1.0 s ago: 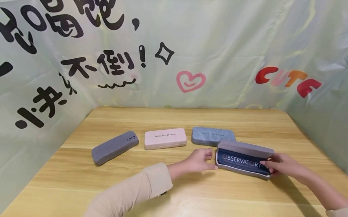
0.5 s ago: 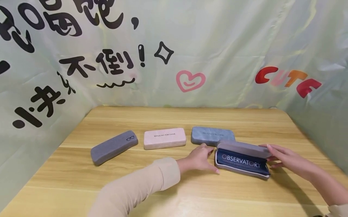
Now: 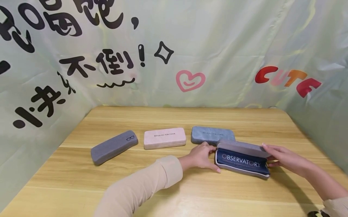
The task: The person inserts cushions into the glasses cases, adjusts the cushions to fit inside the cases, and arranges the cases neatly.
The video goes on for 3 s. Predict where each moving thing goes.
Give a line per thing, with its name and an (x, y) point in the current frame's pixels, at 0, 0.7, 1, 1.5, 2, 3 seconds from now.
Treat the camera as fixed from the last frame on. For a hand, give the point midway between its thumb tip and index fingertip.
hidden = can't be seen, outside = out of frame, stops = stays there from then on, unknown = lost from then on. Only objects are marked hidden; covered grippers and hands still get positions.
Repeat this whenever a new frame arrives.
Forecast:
right hand: (267, 148) (263, 150) (263, 151) (262, 152) (261, 155) (260, 159)

